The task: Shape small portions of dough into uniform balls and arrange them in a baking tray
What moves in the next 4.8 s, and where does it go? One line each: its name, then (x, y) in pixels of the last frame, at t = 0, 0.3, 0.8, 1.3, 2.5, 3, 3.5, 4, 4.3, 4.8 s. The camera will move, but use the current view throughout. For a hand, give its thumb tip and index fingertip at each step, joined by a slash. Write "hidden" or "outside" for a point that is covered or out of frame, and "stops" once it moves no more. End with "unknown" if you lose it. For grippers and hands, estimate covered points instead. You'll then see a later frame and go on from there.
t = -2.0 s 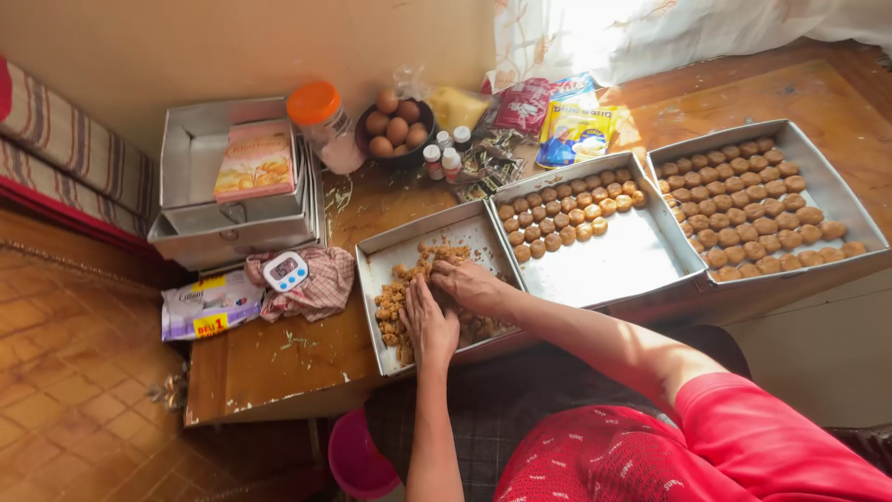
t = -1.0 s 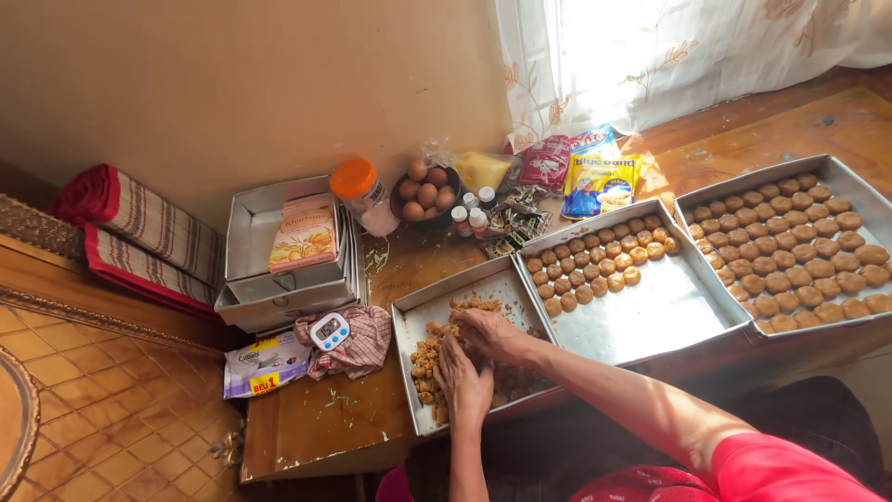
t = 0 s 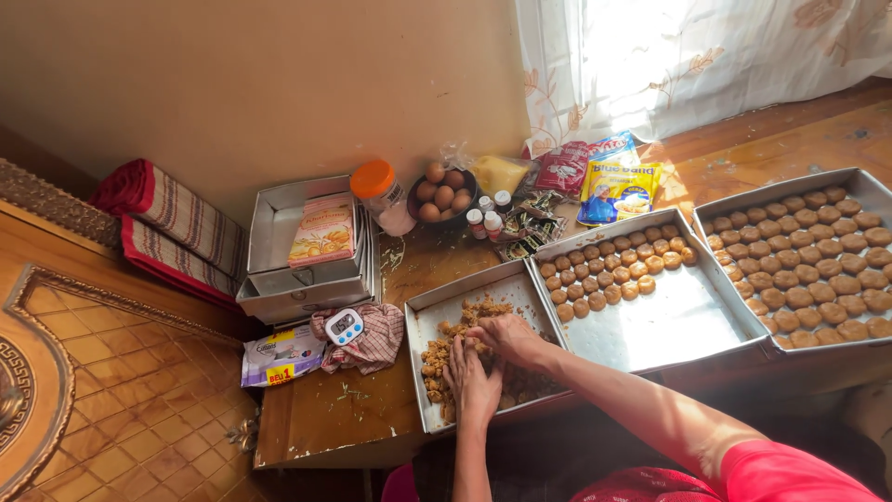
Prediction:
left hand: (503, 356)/(468, 337) (502, 358)/(467, 331) (501, 359)/(467, 331) (503, 356)/(467, 330) (500, 358)/(468, 329) (500, 361)/(470, 330) (500, 360)/(469, 331) (497, 360)/(469, 331) (475, 356)/(463, 339) outside
right hand: (472, 331)/(488, 337) (474, 321)/(493, 328) (479, 320)/(474, 312) (475, 326)/(475, 322) (498, 320)/(486, 309) (485, 330)/(478, 332) (482, 331)/(479, 329) (486, 324)/(480, 326) (487, 318)/(485, 322) (485, 328)/(485, 328)

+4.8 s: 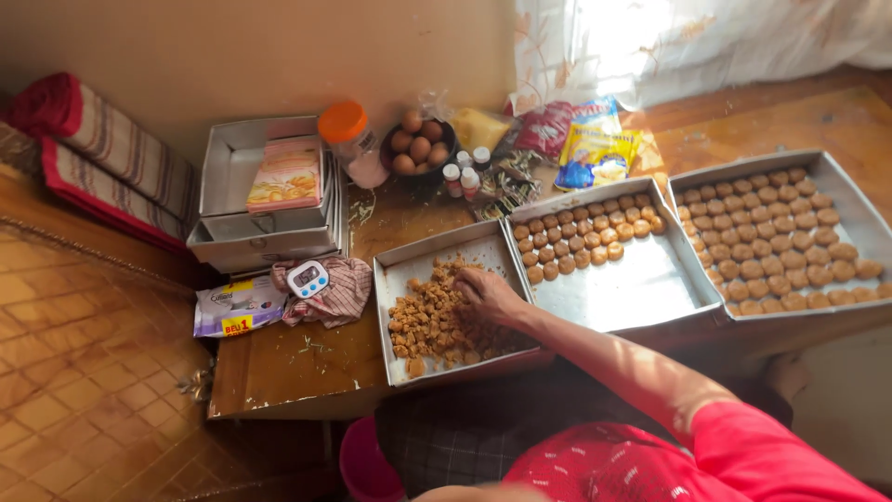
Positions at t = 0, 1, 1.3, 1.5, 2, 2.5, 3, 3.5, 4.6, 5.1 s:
left hand: outside (452, 276)/(459, 271) (445, 277)/(446, 272) (450, 279)/(451, 279) (440, 288)/(446, 280) (452, 287)/(451, 277) (466, 288)/(455, 268) stops
right hand: (456, 283)/(456, 283) (452, 290)/(452, 269) (449, 291)/(444, 272) (449, 294)/(445, 279) (463, 269)/(448, 268) (469, 257)/(452, 267) (459, 272)/(447, 281) (459, 272)/(452, 282) (453, 267)/(446, 285) (461, 263)/(449, 267)

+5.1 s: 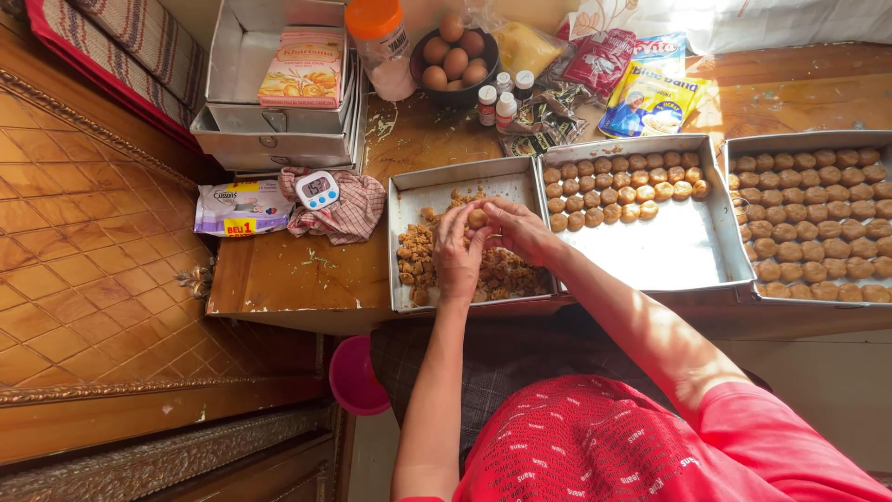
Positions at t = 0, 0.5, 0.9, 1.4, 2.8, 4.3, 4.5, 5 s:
left hand: (488, 226)/(471, 207) (464, 218)/(467, 216) (473, 220)/(476, 217) (461, 220)/(469, 214) (474, 225)/(473, 217) stops
right hand: (484, 202)/(470, 204) (463, 240)/(461, 207) (465, 237)/(467, 225) (468, 236)/(473, 226) (465, 236)/(456, 219) (467, 235)/(475, 221) (464, 239)/(459, 218) (464, 235)/(467, 217)

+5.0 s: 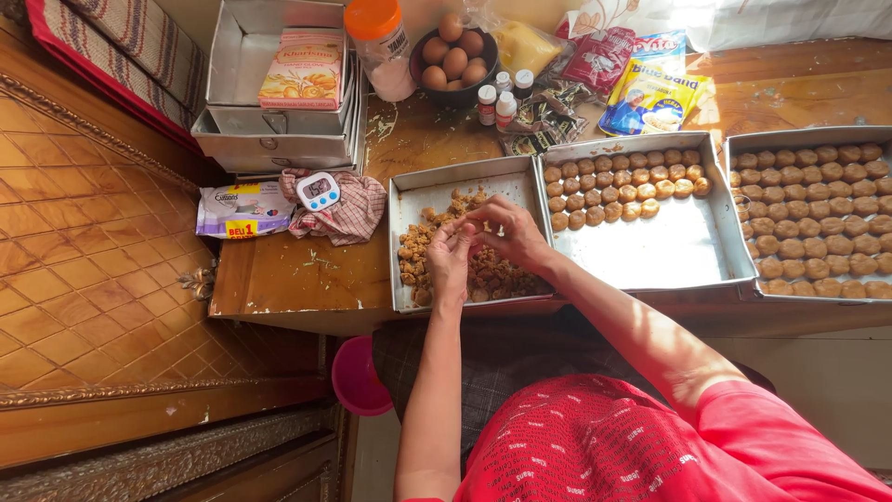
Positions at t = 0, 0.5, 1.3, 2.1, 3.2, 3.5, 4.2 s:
left hand: (471, 222)/(469, 218) (489, 228)/(481, 219) (485, 227)/(474, 217) (469, 225)/(472, 223) (470, 224)/(470, 218) (479, 227)/(471, 217) (478, 227)/(471, 217)

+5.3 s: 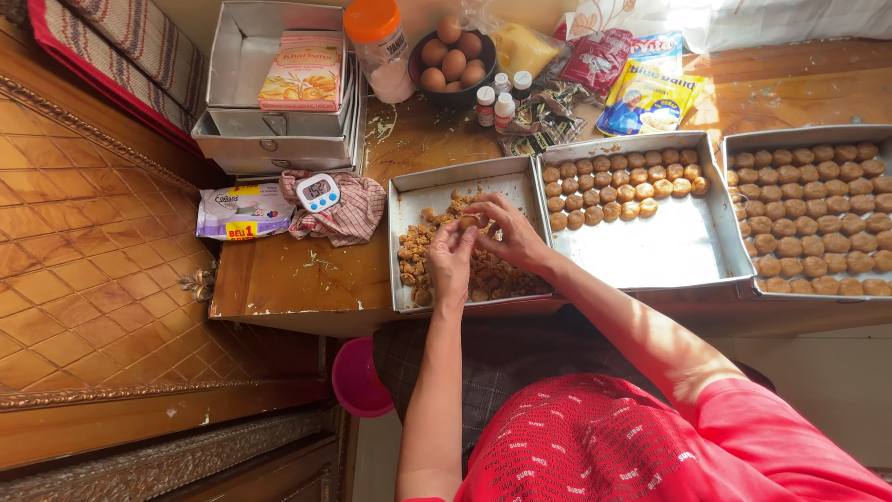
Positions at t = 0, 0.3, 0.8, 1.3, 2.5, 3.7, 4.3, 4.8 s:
small brown dough ball: (470, 222) (485, 225) (685, 206) (666, 203) stops
left hand: (477, 226)/(472, 213) (490, 231)/(479, 221) (492, 246)/(489, 233) (490, 246)/(488, 236) (501, 263)/(468, 231) (500, 263)/(469, 232) (489, 256)/(469, 240) (490, 252)/(484, 251)
right hand: (469, 235)/(466, 213) (485, 228)/(489, 215) (671, 220)/(681, 213) (663, 209)/(670, 200) (483, 236)/(461, 217) (473, 226)/(474, 222) (475, 242)/(469, 232) (477, 215)/(492, 240)

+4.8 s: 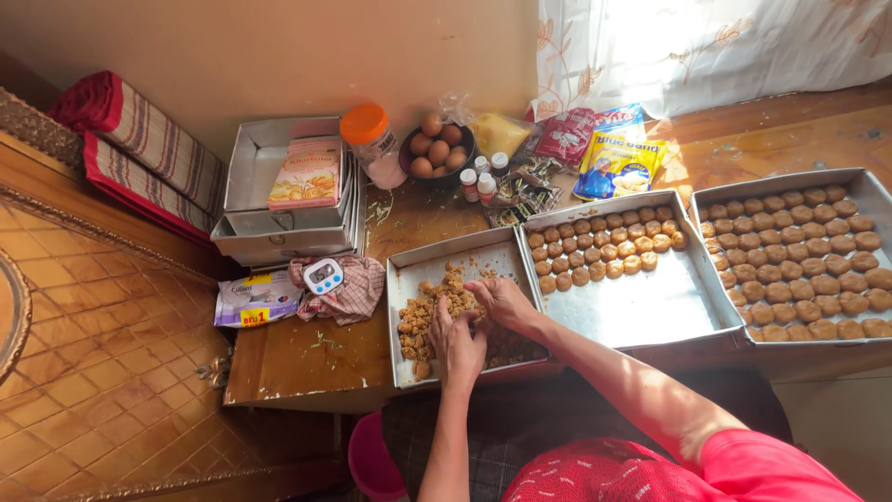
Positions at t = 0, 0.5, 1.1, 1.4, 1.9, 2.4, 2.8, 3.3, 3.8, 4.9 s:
left hand: (485, 318)/(479, 318) (487, 320)/(479, 318) (489, 320)/(479, 319) (488, 322)/(478, 319) (490, 320)/(477, 319) (487, 318)/(470, 326) (474, 315)/(458, 316) (463, 313)/(459, 317) (459, 312)/(455, 312) (463, 317)/(457, 306)
right hand: (469, 284)/(486, 307) (466, 289)/(475, 296) (465, 283)/(470, 286) (463, 295)/(466, 285) (463, 287)/(465, 291) (476, 309)/(453, 301) (465, 309)/(453, 295) (461, 306)/(457, 298) (468, 303)/(462, 290) (470, 289)/(461, 286)

